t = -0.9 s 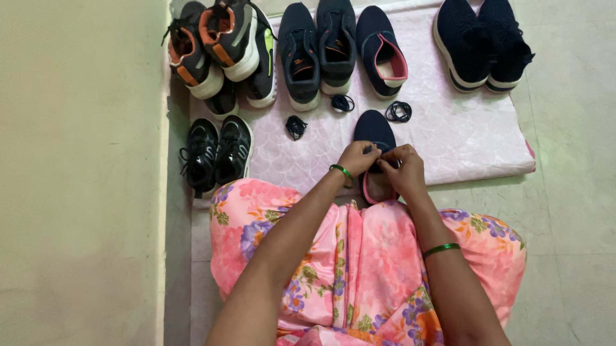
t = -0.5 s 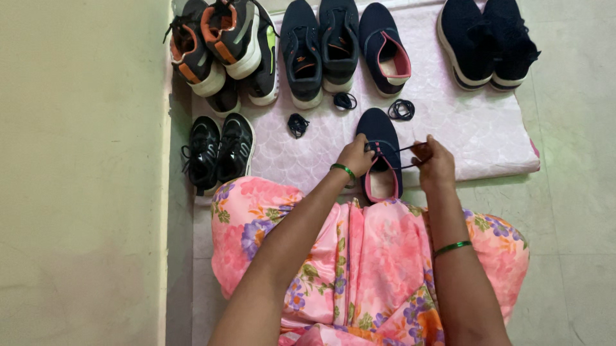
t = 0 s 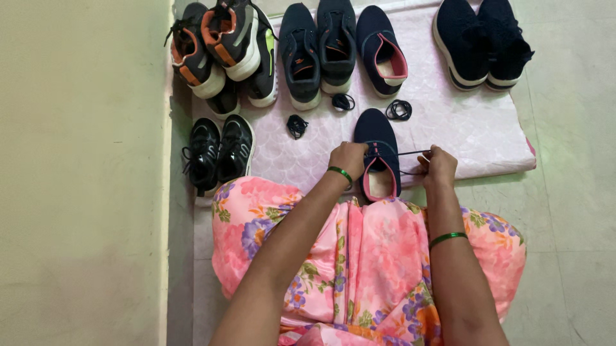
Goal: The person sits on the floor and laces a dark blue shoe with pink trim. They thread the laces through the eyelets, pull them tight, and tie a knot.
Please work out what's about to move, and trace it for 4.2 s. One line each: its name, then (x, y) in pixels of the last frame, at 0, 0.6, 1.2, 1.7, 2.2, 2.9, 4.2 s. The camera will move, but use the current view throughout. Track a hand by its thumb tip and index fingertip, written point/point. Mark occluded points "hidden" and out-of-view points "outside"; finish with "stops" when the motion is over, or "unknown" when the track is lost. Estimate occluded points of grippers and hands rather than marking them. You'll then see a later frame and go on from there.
dark shoelace: (400, 154) (375, 155) (374, 163) (378, 154) (383, 156) (387, 153) (384, 158)
left hand: (363, 156)/(367, 153) (372, 177)/(377, 171) (369, 166)/(374, 160) (374, 159)/(373, 154) (377, 153)/(375, 154) (382, 160)/(386, 155) (380, 155)/(378, 159)
right hand: (434, 147)/(430, 148) (399, 147)/(413, 134) (371, 170)/(372, 169) (370, 176)/(370, 174) (394, 151)/(392, 152) (387, 154)/(388, 153) (389, 161)/(395, 159)

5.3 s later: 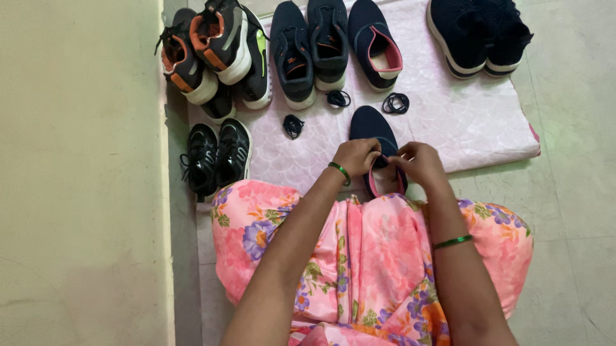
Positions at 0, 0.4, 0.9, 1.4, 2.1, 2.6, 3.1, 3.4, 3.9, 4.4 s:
right hand: (391, 160)/(401, 156) (394, 146)/(392, 143) (389, 146)/(390, 145) (391, 150)/(390, 146) (385, 152)/(384, 137) (374, 160)/(379, 163) (376, 170)/(381, 170) (393, 159)/(395, 154) (379, 159)/(378, 145) (385, 156)/(385, 150)

